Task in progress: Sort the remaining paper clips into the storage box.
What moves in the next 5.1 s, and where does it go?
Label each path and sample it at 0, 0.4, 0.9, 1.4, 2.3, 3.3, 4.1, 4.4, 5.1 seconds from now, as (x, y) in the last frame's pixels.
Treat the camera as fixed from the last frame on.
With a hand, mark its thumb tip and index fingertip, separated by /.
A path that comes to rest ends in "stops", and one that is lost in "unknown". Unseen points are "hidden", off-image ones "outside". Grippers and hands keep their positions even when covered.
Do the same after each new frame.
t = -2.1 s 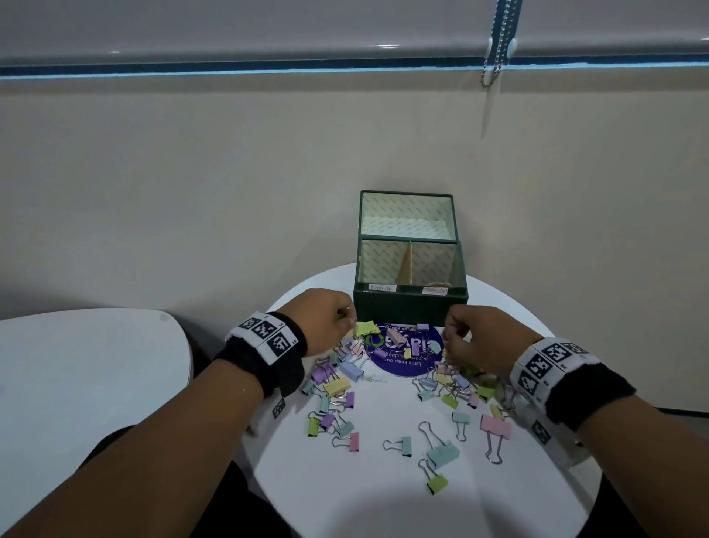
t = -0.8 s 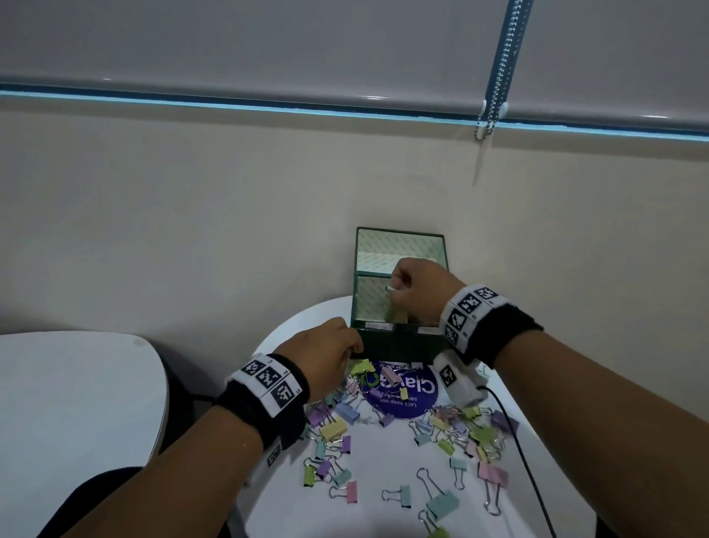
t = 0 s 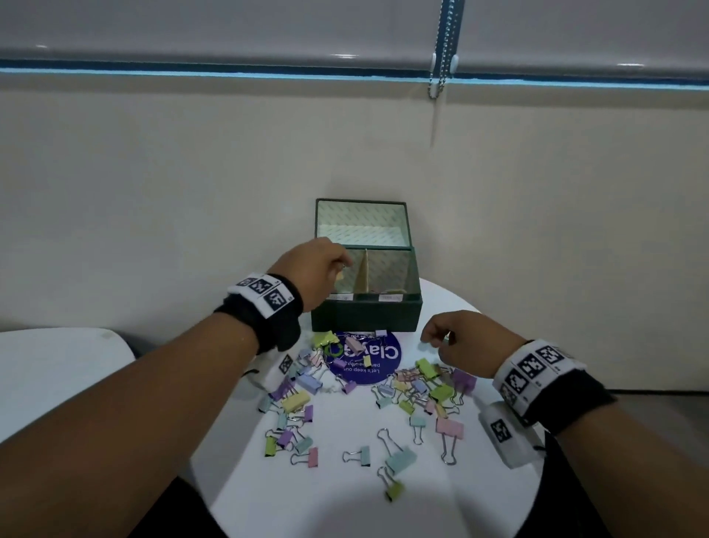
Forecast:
green binder clip: (427, 368) (427, 368) (427, 368) (427, 368) (427, 368) (427, 368) (427, 368) (427, 368) (431, 349)
left hand: (338, 262)/(350, 263) (299, 310)/(305, 312) (282, 345)/(288, 345) (308, 358)/(312, 348) (304, 338)/(300, 336) (336, 287)/(344, 278) (336, 345)/(325, 339) (313, 310)/(327, 320) (302, 353)/(302, 345)
right hand: (442, 348)/(424, 346) (438, 367)/(420, 359) (418, 329)/(410, 336) (396, 348)/(381, 336) (355, 265)/(340, 252) (447, 341)/(434, 323) (465, 327)/(466, 329) (440, 359)/(419, 337) (431, 367)/(423, 347)

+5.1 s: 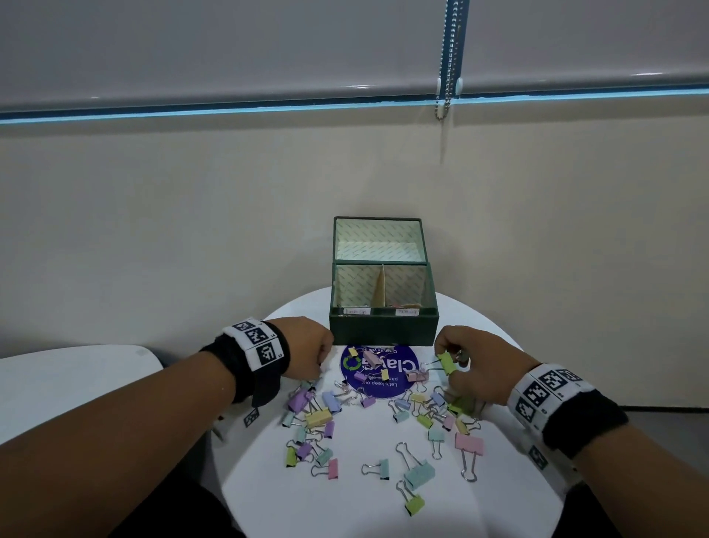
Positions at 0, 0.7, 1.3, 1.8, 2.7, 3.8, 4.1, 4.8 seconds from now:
green binder clip: (446, 362) (421, 316) hidden hidden hidden hidden hidden hidden
left hand: (321, 367)/(321, 359) (349, 288)/(342, 285) (329, 282)/(347, 268) (324, 359)/(325, 352) (320, 378)/(321, 380) (366, 404)/(381, 386) (371, 379)/(370, 371) (349, 359)/(357, 345)
right hand: (449, 380)/(439, 360) (427, 322)/(412, 311) (370, 285)/(352, 250) (459, 368)/(454, 367) (444, 373)/(427, 377) (393, 391)/(398, 381) (377, 297)/(387, 293) (392, 377)/(390, 374)

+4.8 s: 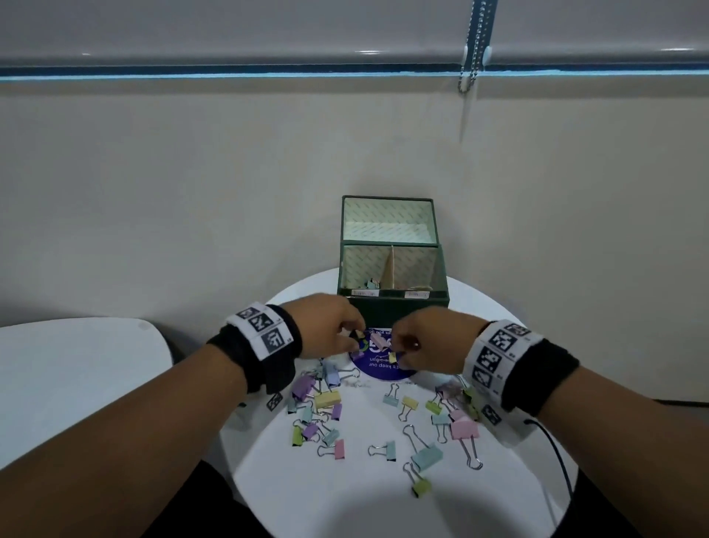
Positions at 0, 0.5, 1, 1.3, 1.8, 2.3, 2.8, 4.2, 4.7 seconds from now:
light blue binder clip: (332, 375) (332, 375) (332, 375) (332, 375) (332, 375) (332, 367) (332, 359) hidden hidden
pale pink binder clips: (379, 339) (379, 339) (379, 339) (379, 339) (379, 339) (379, 339) (379, 339) (403, 294) (391, 303)
left hand: (358, 340)/(366, 326) (355, 357)/(352, 348) (358, 335)/(358, 328) (356, 344)/(353, 338) (360, 273)/(360, 264) (362, 369)/(362, 351) (329, 344)/(342, 329) (374, 302)/(364, 313) (389, 304)/(391, 292)
right hand: (402, 360)/(399, 358) (411, 356)/(406, 359) (393, 396)/(377, 387) (393, 370)/(387, 363) (398, 257)/(372, 253) (444, 397)/(438, 376) (453, 337)/(436, 327) (417, 264)/(403, 276) (413, 273)/(394, 276)

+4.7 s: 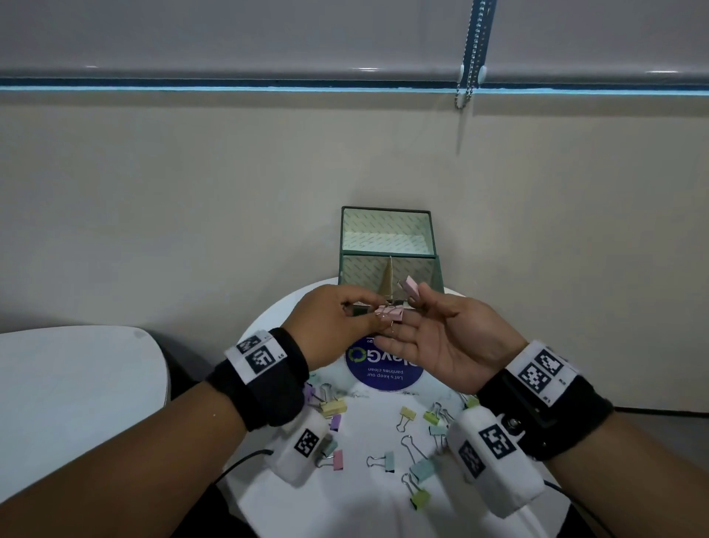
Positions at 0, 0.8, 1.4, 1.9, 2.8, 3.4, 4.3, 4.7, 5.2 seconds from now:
large purple binder clip: (490, 391) (490, 391) (490, 391) (490, 391) (490, 391) (490, 391) (480, 384) (480, 378) hidden
purple binder clip: (304, 397) (304, 397) (304, 397) (304, 397) (304, 397) (304, 397) (304, 397) (305, 388) (308, 356)
left hand: (388, 314)/(389, 303) (360, 273)/(353, 262) (311, 373)/(337, 368) (313, 372)/(324, 363) (331, 358)/(343, 341) (344, 403)/(350, 393) (376, 282)/(373, 258) (324, 417)/(319, 385) (305, 367)/(317, 369)
right hand: (412, 284)/(393, 288) (374, 279)/(386, 252) (464, 403)/(457, 395) (423, 410)/(422, 409) (409, 371)/(415, 358) (364, 279)/(367, 257) (478, 391)/(466, 385) (483, 382)/(470, 379) (492, 364)/(492, 374)

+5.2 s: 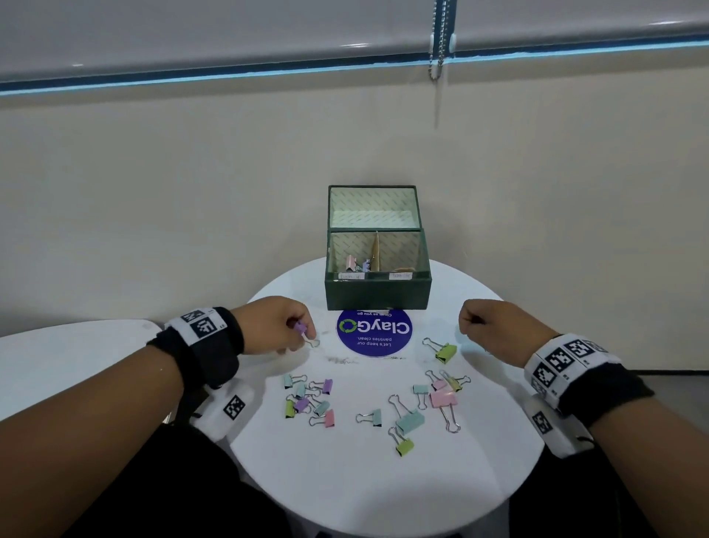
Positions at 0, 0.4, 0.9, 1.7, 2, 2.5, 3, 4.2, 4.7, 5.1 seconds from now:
green binder clip: (445, 352) (445, 345) (448, 336) (376, 227) (339, 267) stops
small green binder clip: (290, 408) (290, 408) (290, 408) (290, 408) (290, 408) (290, 408) (290, 408) (290, 408) (290, 408) (307, 388)
left hand: (297, 338)/(308, 339) (322, 365)/(331, 378) (404, 428)/(425, 407) (343, 259)/(348, 252) (306, 295)/(312, 294) (300, 384)/(310, 379) (279, 360)/(300, 366) (323, 333)/(316, 334) (335, 255)/(339, 219) (314, 387)/(332, 356)
right hand: (474, 325)/(474, 334) (444, 357)/(456, 344) (456, 341)/(462, 334) (368, 225)/(366, 228) (353, 236)/(348, 223) (469, 373)/(436, 367) (468, 354)/(457, 357) (399, 235)/(398, 238) (379, 273)/(369, 261) (442, 384)/(417, 378)

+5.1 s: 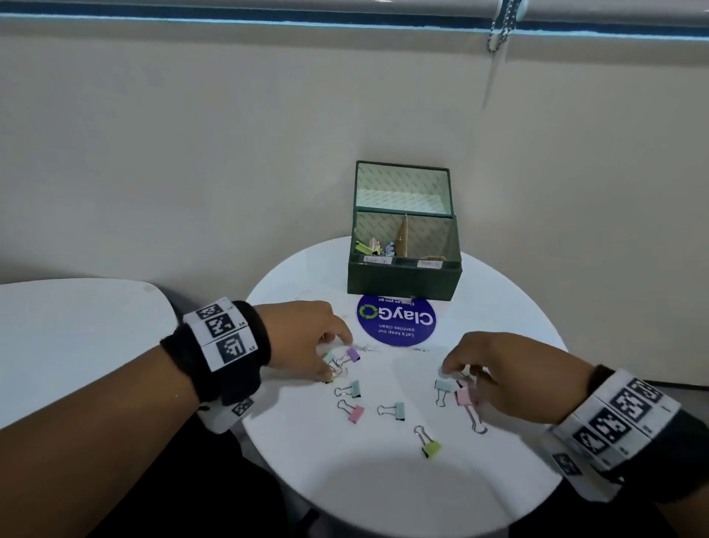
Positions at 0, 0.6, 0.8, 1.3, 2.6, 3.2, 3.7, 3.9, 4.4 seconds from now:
small purple binder clip: (352, 355) (352, 355) (352, 355) (384, 350) (373, 247) hidden hidden hidden hidden
small teal binder clip: (399, 410) (399, 410) (399, 410) (399, 410) (399, 410) (399, 410) (399, 410) (399, 410) (399, 325)
small green binder clip: (331, 370) (347, 351) (356, 341) hidden hidden hidden hidden hidden hidden
left hand: (333, 373)/(351, 342) (348, 346)/(338, 342) (339, 318)/(358, 312) (362, 347)/(359, 345) (368, 242)/(386, 244) (351, 257)/(361, 256) (354, 335)/(357, 339) (352, 340)/(363, 344) (362, 393)/(380, 381)
right hand: (470, 383)/(443, 374) (459, 376)/(455, 377) (451, 341)/(448, 352) (393, 348)/(397, 338) (468, 358)/(450, 341) (434, 383)/(431, 380) (437, 359)/(426, 369) (399, 419)/(407, 395) (394, 332)/(399, 324)

